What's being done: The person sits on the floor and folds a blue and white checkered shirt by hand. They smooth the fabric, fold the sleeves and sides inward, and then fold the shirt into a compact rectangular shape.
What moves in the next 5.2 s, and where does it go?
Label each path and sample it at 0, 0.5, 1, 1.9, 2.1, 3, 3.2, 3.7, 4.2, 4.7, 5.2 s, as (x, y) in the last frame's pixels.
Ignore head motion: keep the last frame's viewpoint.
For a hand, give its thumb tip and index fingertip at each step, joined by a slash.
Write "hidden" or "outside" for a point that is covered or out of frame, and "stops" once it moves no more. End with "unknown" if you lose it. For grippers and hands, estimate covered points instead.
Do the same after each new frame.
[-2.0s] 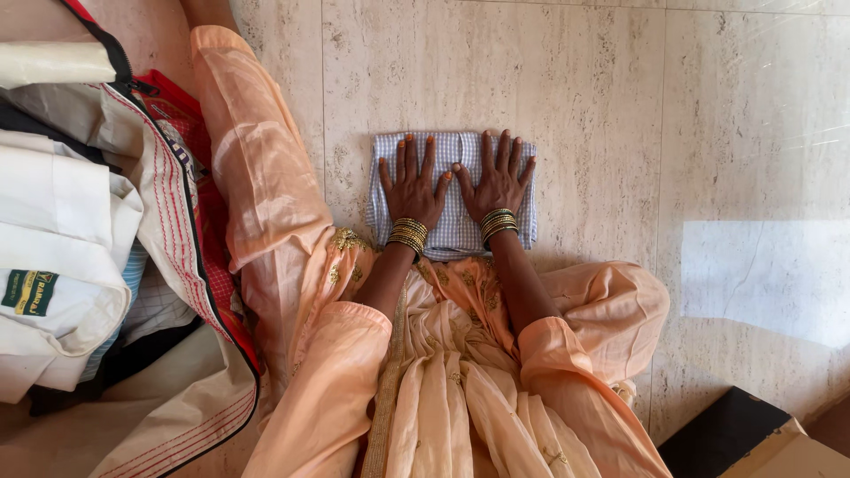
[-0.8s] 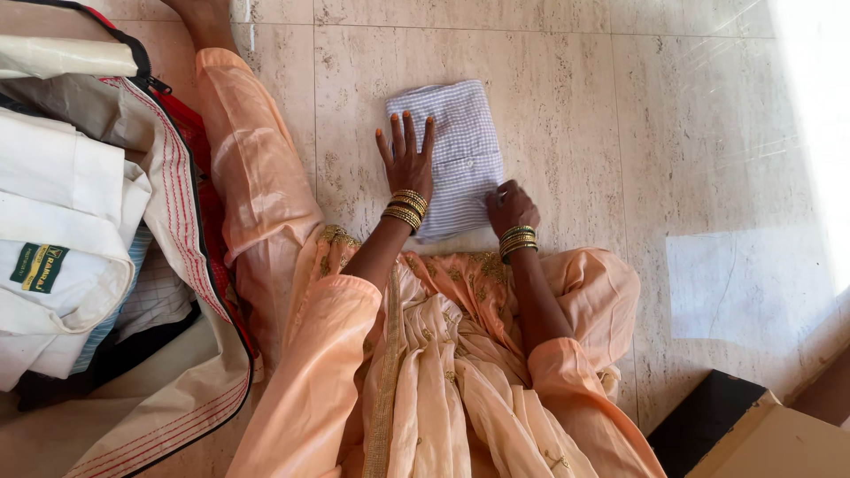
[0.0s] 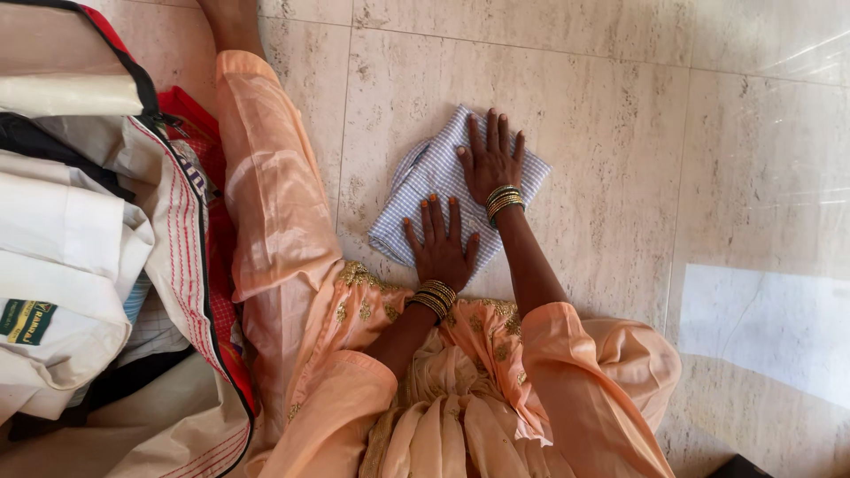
blue and white checkered shirt: (458, 197) (471, 211) (475, 225) (463, 229) (477, 227) (474, 238) (474, 229) (470, 234) (473, 226) (469, 232) (470, 236)
left hand: (475, 233)/(449, 198) (482, 246)/(475, 206) (484, 242)/(472, 201) (409, 215)/(369, 193) (426, 219)/(389, 196) (468, 224)/(457, 190) (465, 223)/(457, 188) (435, 218)/(416, 187) (464, 221)/(447, 182) (460, 229)/(444, 192) (409, 223)/(374, 204)
right hand: (461, 147)/(475, 114) (506, 163)/(528, 138) (477, 220)/(488, 188) (515, 207)/(548, 191) (523, 223)/(565, 219) (485, 227)/(509, 194) (474, 222)/(498, 188) (495, 221)/(529, 196) (472, 222)/(501, 188) (468, 226)/(499, 193) (525, 235)/(536, 235)

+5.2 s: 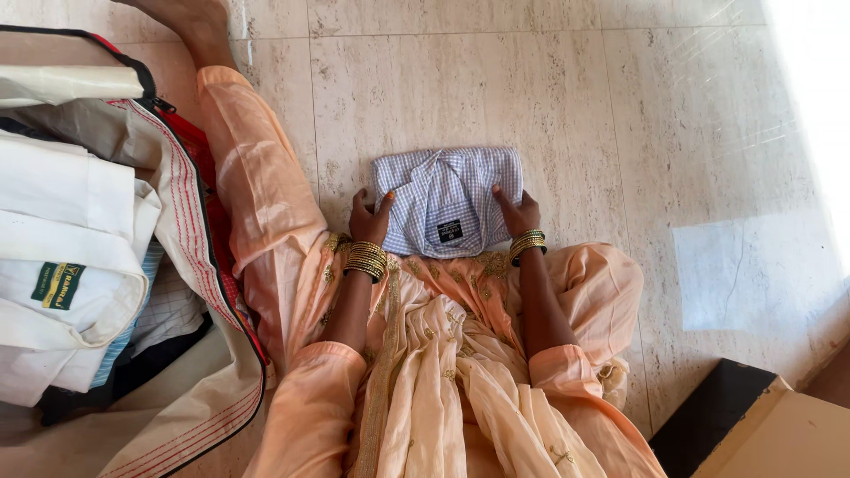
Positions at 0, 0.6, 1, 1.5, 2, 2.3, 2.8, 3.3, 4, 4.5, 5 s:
blue and white checkered shirt: (448, 199) (453, 190) (447, 197) (448, 191) (450, 194) (450, 199) (449, 204) (462, 209) (444, 175) (437, 176) (436, 177)
left hand: (392, 193)/(360, 185) (357, 190)/(363, 183) (435, 205)/(429, 175) (438, 196)/(420, 166) (441, 198)/(413, 164) (418, 190)/(373, 164) (432, 209)/(427, 199) (459, 193)/(437, 173) (387, 190)/(364, 186) (391, 190)/(369, 193) (407, 195)/(364, 189)
right hand: (495, 191)/(506, 194) (569, 199)/(568, 184) (434, 207)/(441, 176) (438, 173)/(463, 144) (480, 166)/(510, 146) (484, 188)/(510, 171) (483, 190)/(474, 188) (493, 214)/(488, 214) (528, 177)/(531, 179) (482, 183)/(498, 177) (441, 198)/(458, 175)

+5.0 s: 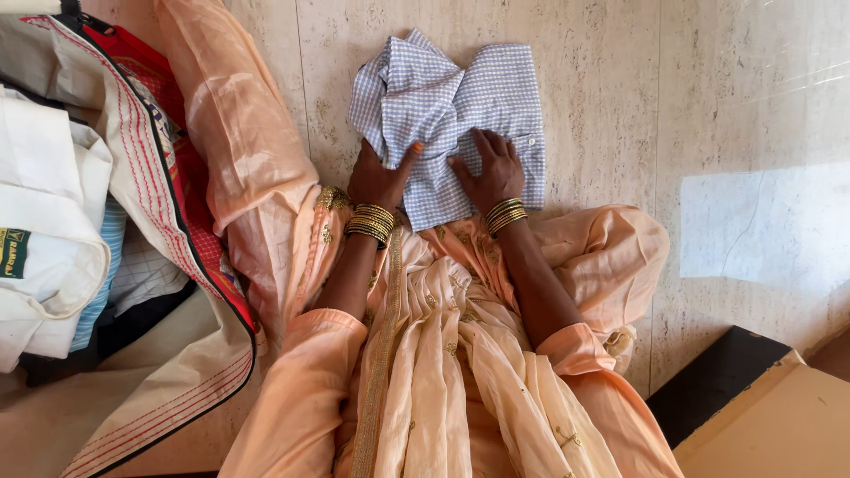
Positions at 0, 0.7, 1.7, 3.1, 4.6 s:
blue and white checkered shirt: (449, 127) (452, 125) (490, 132) (471, 115) (477, 123)
left hand: (414, 148)/(362, 136) (418, 152)/(382, 128) (362, 139)/(367, 134) (451, 142)/(412, 106) (454, 144)/(416, 106)
right hand: (454, 156)/(476, 128) (457, 162)/(462, 152) (645, 174)/(641, 164) (596, 82)/(636, 70) (727, 51)/(732, 46)

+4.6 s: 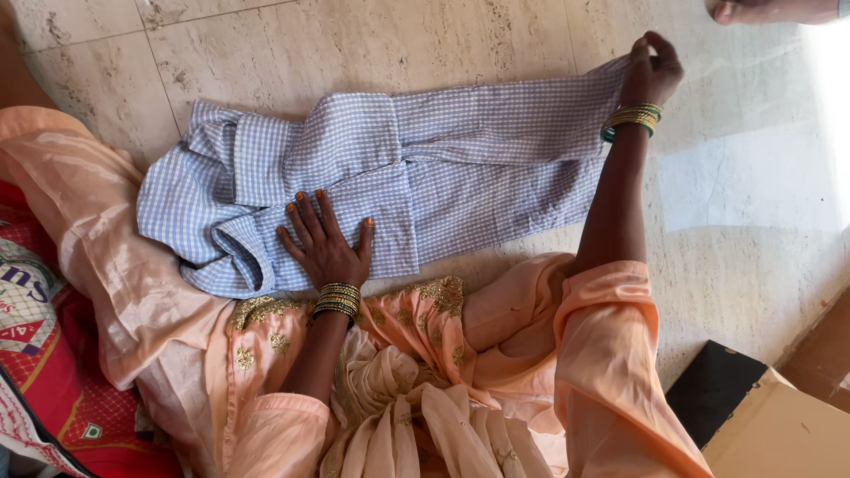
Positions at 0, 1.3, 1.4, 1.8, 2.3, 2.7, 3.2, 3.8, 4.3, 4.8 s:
blue and white checkered shirt: (392, 183) (389, 182) (387, 182) (399, 184) (425, 175) (415, 159) (401, 149) (403, 159) (405, 179) (507, 154)
left hand: (367, 221)/(316, 192) (296, 185)/(232, 169) (278, 181)/(220, 171) (434, 206)/(427, 192) (294, 173)/(285, 167) (208, 115)/(176, 106) (266, 229)/(246, 220) (334, 228)/(318, 210) (305, 156)/(259, 114) (235, 172)/(227, 173)
right hand: (641, 41)/(645, 32) (462, 162)/(482, 118) (446, 175)/(463, 133) (410, 190)/(423, 157) (423, 180)/(422, 150) (589, 106)/(618, 82) (451, 153)/(462, 126) (525, 167)/(530, 148) (555, 155)/(591, 131) (617, 152)/(628, 136)

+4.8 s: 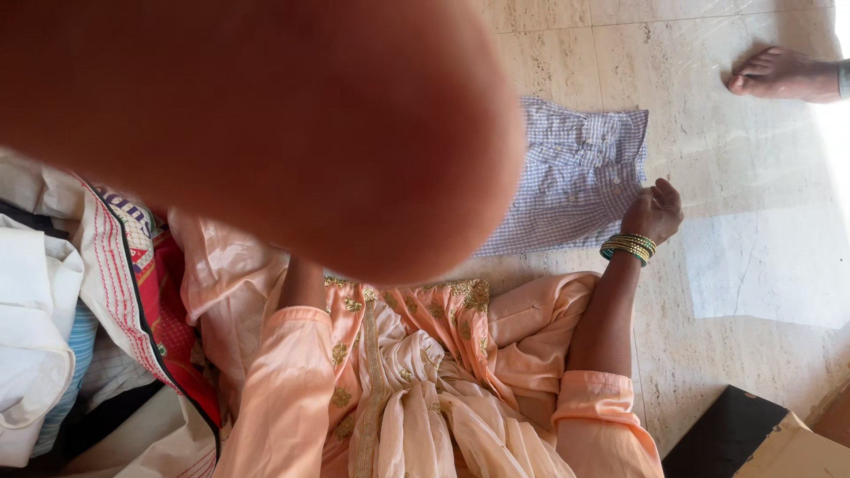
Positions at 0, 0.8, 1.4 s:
blue and white checkered shirt: (547, 179) (444, 175) (441, 177)
left hand: (314, 163)/(306, 166) (351, 155)/(345, 157) (382, 153)/(378, 147)
right hand: (648, 193)/(659, 181) (550, 187)/(556, 171) (492, 176)/(492, 164)

